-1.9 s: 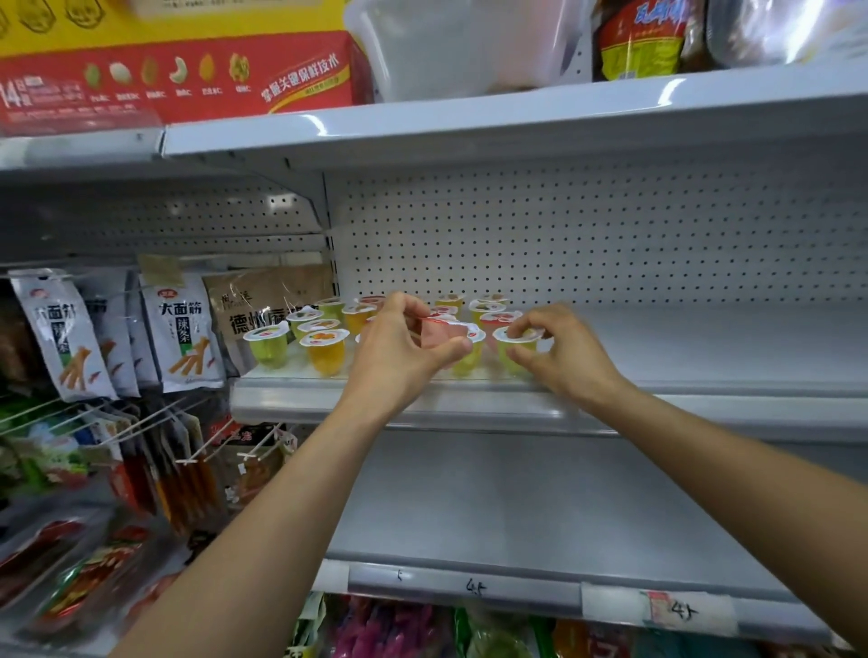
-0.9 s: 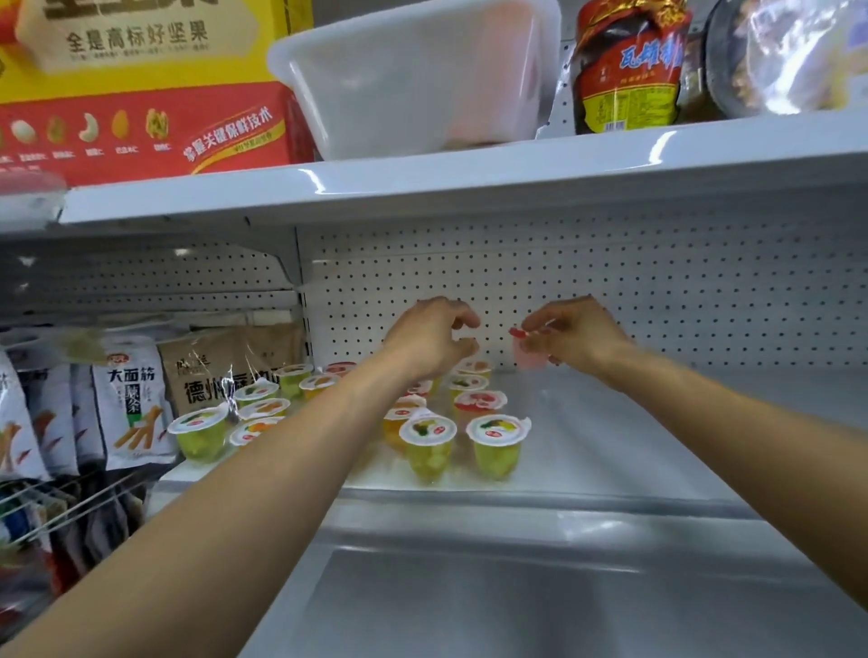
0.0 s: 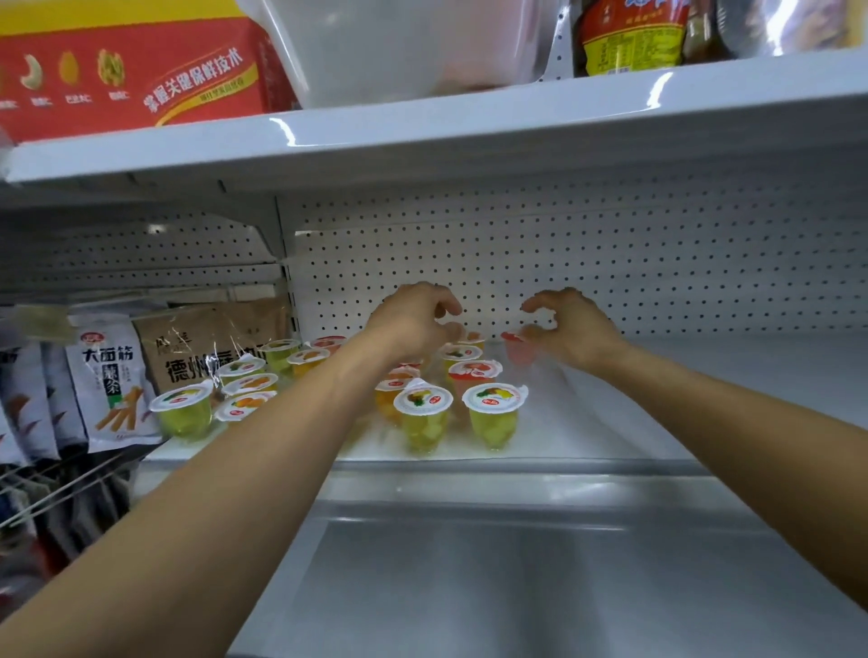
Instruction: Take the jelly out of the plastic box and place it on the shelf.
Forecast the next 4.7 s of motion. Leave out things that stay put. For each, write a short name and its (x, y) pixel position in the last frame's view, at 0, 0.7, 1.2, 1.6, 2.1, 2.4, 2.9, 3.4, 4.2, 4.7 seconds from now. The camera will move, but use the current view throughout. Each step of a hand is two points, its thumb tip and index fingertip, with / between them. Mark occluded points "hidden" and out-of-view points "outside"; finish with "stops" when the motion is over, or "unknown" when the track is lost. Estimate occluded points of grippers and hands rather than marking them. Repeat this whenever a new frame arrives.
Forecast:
yellow jelly cup: hidden hidden hidden hidden outside outside outside outside (542, 338) (520, 360)
orange jelly cup: hidden hidden hidden hidden hidden outside outside outside (427, 345) (451, 326)
left hand: (463, 327)/(459, 309) outside outside outside outside outside outside outside (450, 312)/(425, 321) (478, 299)/(451, 300)
right hand: (516, 329)/(524, 307) outside outside outside outside outside outside outside (531, 339)/(536, 319) (504, 364)/(507, 346)

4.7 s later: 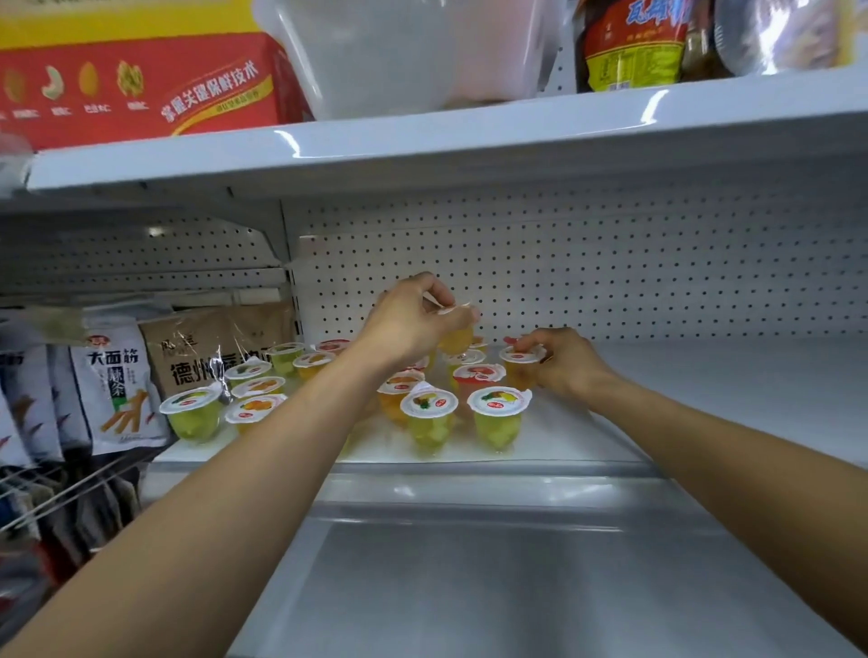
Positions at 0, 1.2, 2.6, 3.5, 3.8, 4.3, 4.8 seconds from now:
orange jelly cup: (456, 331) (538, 388) hidden hidden hidden hidden (540, 383)
pink jelly cup: hidden hidden hidden hidden outside outside (433, 650)
left hand: (482, 306)/(455, 306) (479, 353)/(462, 339) outside outside outside outside outside/(309, 657)
right hand: (506, 368)/(509, 351) (523, 402)/(532, 357) outside outside outside outside outside/(443, 629)

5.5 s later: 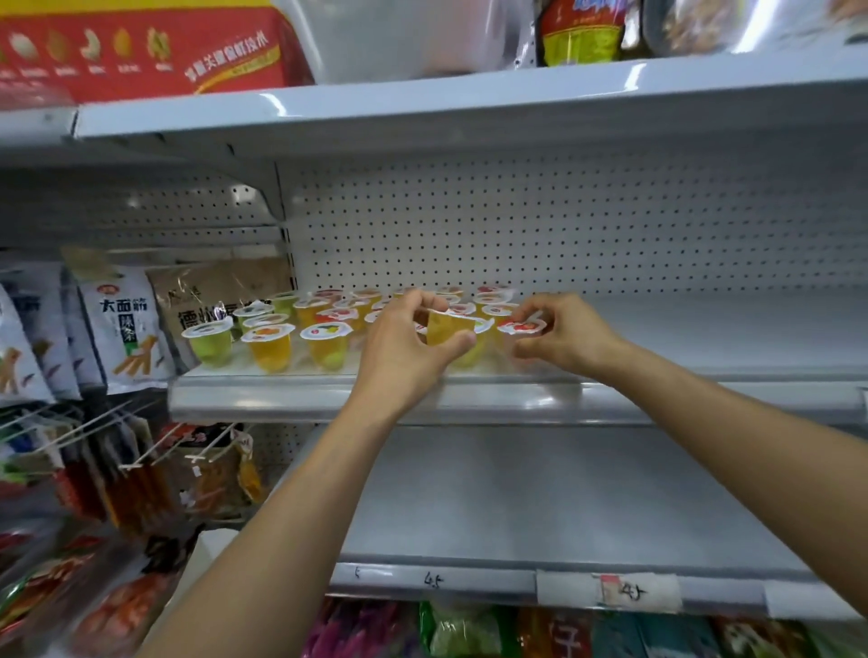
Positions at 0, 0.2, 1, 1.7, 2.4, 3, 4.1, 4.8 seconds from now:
yellow jelly cup: (449, 332) (459, 327) (529, 269) (544, 293) (535, 297) stops
left hand: (476, 331)/(449, 308) (485, 324)/(460, 301) (574, 275)/(523, 238) (482, 275)/(478, 259) (494, 275)/(487, 258) (397, 525)/(384, 508) outside outside
right hand: (509, 351)/(511, 327) (509, 351)/(509, 325) (544, 269)/(534, 252) (535, 297)/(535, 282) (546, 279)/(541, 265) (466, 427)/(450, 418) outside outside

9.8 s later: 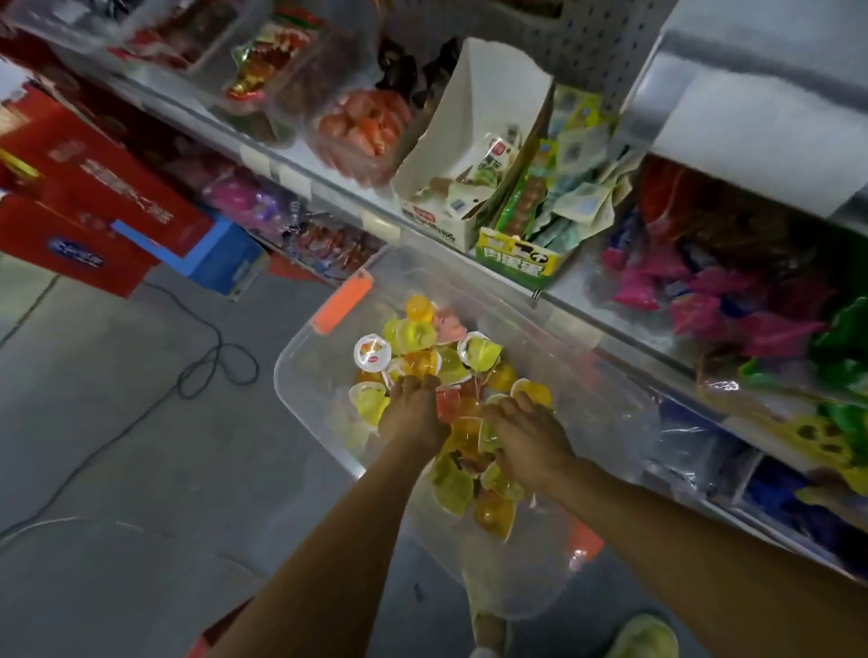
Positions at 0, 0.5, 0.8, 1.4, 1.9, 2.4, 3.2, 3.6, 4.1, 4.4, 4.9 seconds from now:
pink jelly cup: (449, 403) (457, 402) (476, 410) hidden hidden hidden hidden hidden hidden hidden hidden
left hand: (444, 422)/(433, 381) (457, 415)/(443, 381) (500, 430)/(485, 397) unknown
right hand: (496, 443)/(482, 403) (504, 471)/(498, 425) (535, 426)/(534, 415) unknown

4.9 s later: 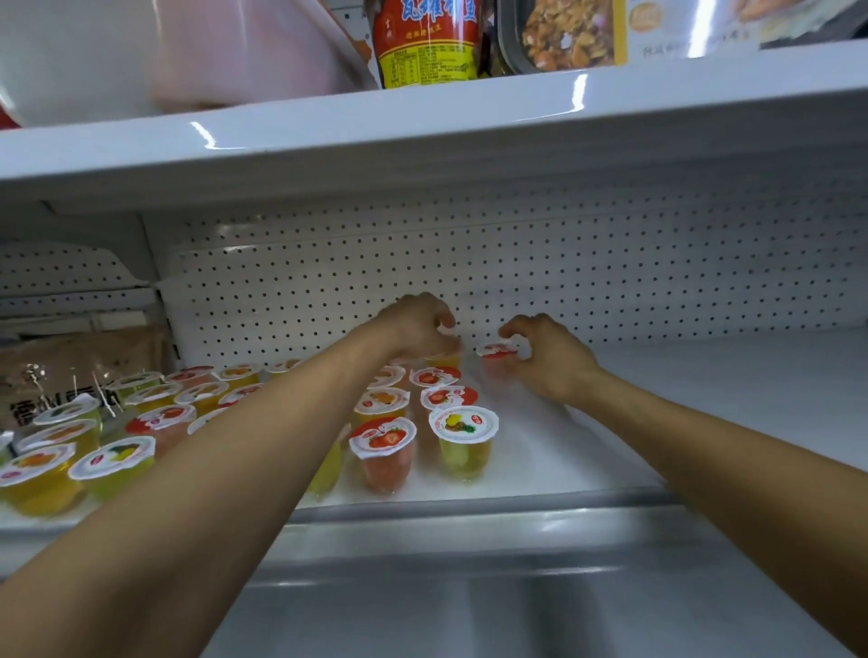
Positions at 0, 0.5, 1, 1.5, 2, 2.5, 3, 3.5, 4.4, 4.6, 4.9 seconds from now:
green jelly cup: hidden hidden hidden outside outside outside outside outside (522, 382) (502, 376) (495, 380)
green jelly cup: hidden hidden hidden hidden outside outside outside outside (396, 412) (405, 379) (410, 376)
left hand: (463, 344)/(451, 323) (435, 501)/(419, 467) outside outside outside outside outside outside (453, 392)/(412, 389) (460, 358)/(423, 357) (453, 351)/(422, 352)
right hand: (494, 360)/(502, 334) (537, 487)/(523, 450) outside outside outside outside outside outside (505, 388)/(522, 356) (485, 388)/(502, 359) (476, 392)/(491, 364)

